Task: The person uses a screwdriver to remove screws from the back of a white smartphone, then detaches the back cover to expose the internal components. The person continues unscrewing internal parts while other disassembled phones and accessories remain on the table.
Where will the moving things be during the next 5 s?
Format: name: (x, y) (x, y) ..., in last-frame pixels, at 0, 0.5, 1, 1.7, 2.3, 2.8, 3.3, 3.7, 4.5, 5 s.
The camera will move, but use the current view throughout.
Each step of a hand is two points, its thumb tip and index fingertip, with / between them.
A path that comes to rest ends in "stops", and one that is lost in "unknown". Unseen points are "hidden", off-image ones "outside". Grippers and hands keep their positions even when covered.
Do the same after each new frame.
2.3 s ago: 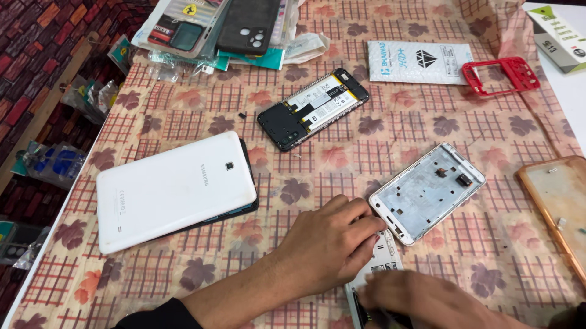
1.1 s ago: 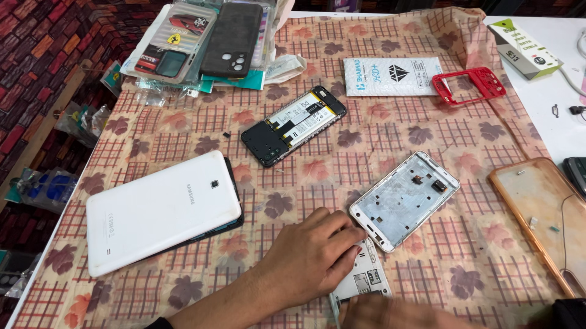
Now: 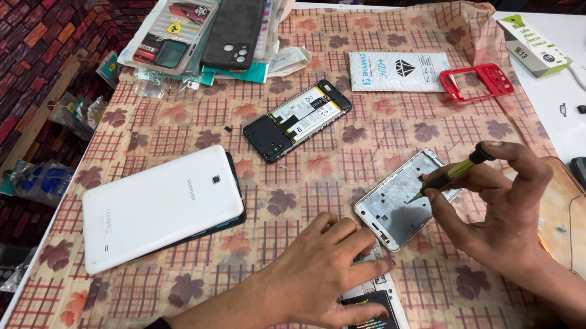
green and black screwdriver: (451, 174) (451, 173) (448, 172) (454, 176) (420, 226) (415, 226) (417, 225) (417, 226) (408, 278) (412, 278)
left hand: (377, 317)/(380, 270) (383, 298)/(386, 261) (350, 227)/(359, 220) (351, 228)/(353, 219) (356, 238)/(355, 228) (356, 241)/(355, 229) (357, 240)/(356, 229) (357, 240)/(356, 229) (352, 240)/(352, 231) (343, 247)/(364, 223)
right hand: (435, 197)/(486, 151) (434, 196)/(487, 151) (434, 196)/(486, 152) (437, 199)/(496, 149) (405, 256)/(459, 198) (400, 254)/(453, 195) (400, 252)/(460, 197) (402, 254)/(460, 198) (434, 277)/(389, 267) (415, 287)/(381, 261)

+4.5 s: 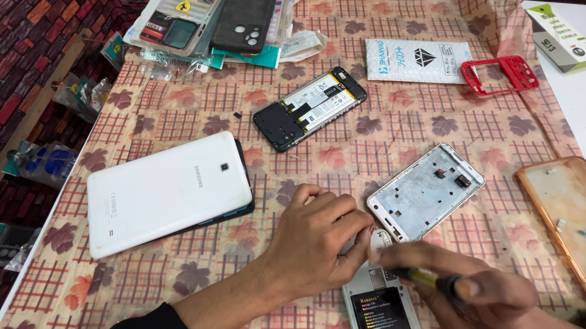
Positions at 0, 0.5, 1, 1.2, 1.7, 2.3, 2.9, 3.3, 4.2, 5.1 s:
green and black screwdriver: (421, 276) (426, 276) (366, 318) (360, 316) (365, 309) (425, 252) (438, 241) (436, 248) (444, 243) (461, 221)
white smartphone with black battery: (378, 294) (378, 297) (380, 276) (382, 280) (378, 282) stops
white phone frame with silver metal plate: (426, 192) (426, 192) (426, 192) (434, 194) (419, 173) (402, 163) (402, 156) stops
left hand: (365, 235)/(365, 226) (353, 241)/(377, 217) (349, 232)/(389, 209) (361, 217)/(395, 202) (370, 191)/(373, 176) (346, 165)/(358, 153) (360, 196)/(364, 164) (369, 214)/(371, 175) (365, 225)/(366, 218) (373, 256)/(371, 243)
right hand: (449, 276)/(401, 263) (428, 285)/(393, 258) (393, 327)/(367, 296) outside/(367, 299) outside/(375, 289) (409, 260)/(465, 253) (416, 252)/(489, 244) (416, 254)/(493, 242) (421, 252)/(509, 233) (441, 234)/(516, 206)

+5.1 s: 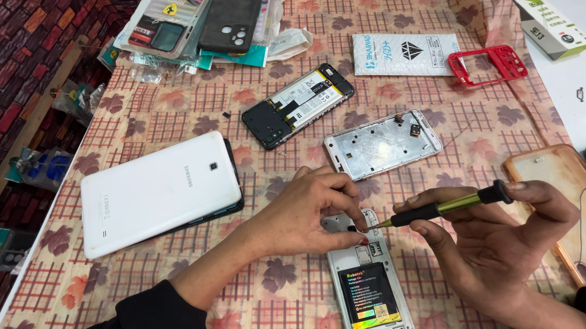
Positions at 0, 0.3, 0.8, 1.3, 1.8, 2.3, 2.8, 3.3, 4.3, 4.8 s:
green and black screwdriver: (440, 209) (438, 210) (434, 218) (433, 221) (426, 221) (418, 227) (413, 227) (407, 244) (402, 239) (386, 248)
left hand: (359, 247)/(357, 234) (358, 245)/(354, 233) (360, 251)/(350, 232) (362, 251)/(351, 234) (363, 253)/(352, 237) (333, 235)/(356, 235) (333, 232)/(361, 229) (333, 233)/(360, 225) (336, 234)/(364, 221) (336, 233)/(361, 220)
right hand: (422, 222)/(490, 192) (423, 225)/(490, 195) (415, 235)/(483, 193) (415, 237)/(484, 203) (409, 242)/(475, 206) (405, 246)/(468, 216) (403, 249)/(461, 221) (402, 254)/(416, 229) (372, 246)/(436, 223) (381, 262)/(416, 244)

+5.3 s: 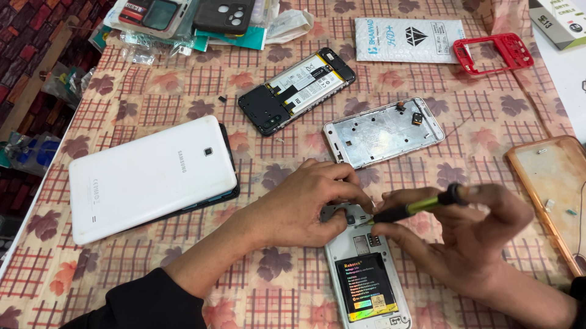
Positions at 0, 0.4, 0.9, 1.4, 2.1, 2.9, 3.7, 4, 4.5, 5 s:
green and black screwdriver: (414, 207) (424, 194) (441, 219) (426, 251) (457, 228) (469, 199) (484, 180) (483, 182) (471, 179) (454, 185)
white smartphone with black battery: (363, 267) (366, 267) (367, 266) (364, 259) (368, 264) (364, 259) (366, 254) stops
left hand: (336, 222)/(365, 211) (338, 223)/(366, 214) (327, 310)/(383, 220) (324, 293)/(367, 210) (364, 271)/(365, 259) (367, 242)/(368, 233) (370, 229)/(371, 221) (328, 184)/(323, 179) (326, 186)/(325, 175) (342, 209)/(335, 201)
right hand: (382, 223)/(446, 178) (393, 218)/(419, 183) (410, 244)/(475, 173) (400, 280)/(468, 204) (419, 252)/(425, 219) (435, 225)/(439, 200) (447, 202)/(451, 186) (448, 202)/(452, 189) (439, 204)/(444, 176) (425, 210)/(432, 183)

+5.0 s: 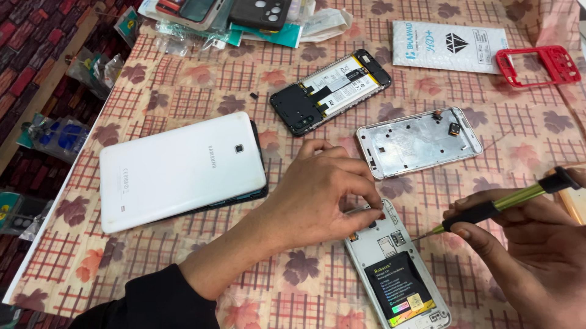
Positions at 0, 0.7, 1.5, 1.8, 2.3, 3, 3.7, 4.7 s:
green and black screwdriver: (496, 206) (474, 204) (441, 228) (447, 229) (438, 229) (406, 210) (377, 202) (353, 226)
left hand: (375, 220)/(368, 212) (348, 237)/(346, 232) (349, 243)/(349, 235) (349, 242)/(350, 236) (351, 244)/(349, 238) (327, 212)/(345, 209) (322, 199)/(336, 199) (324, 189)/(338, 179)
right hand: (462, 229)/(471, 202) (449, 213)/(457, 191) (418, 232)/(472, 193) (423, 234)/(439, 212) (414, 235)/(494, 197) (391, 228)/(464, 197) (378, 228)/(414, 195) (353, 240)/(375, 223)

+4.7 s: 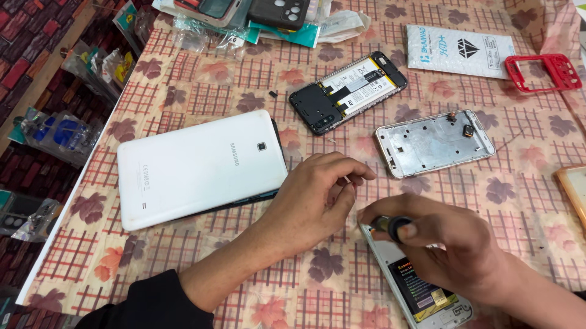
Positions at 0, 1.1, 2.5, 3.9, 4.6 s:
green and black screwdriver: (388, 225) (402, 196) (563, 203) (521, 232) (490, 252)
white smartphone with black battery: (415, 269) (415, 269) (420, 264) (432, 280) (429, 280)
left hand: (352, 189)/(365, 179) (351, 191)/(364, 180) (364, 217)/(367, 208) (400, 255)/(419, 224) (399, 256)/(414, 231)
right hand: (384, 239)/(417, 222) (382, 215)/(443, 185) (533, 209)/(532, 201) (496, 233)/(519, 210) (519, 247)/(473, 247)

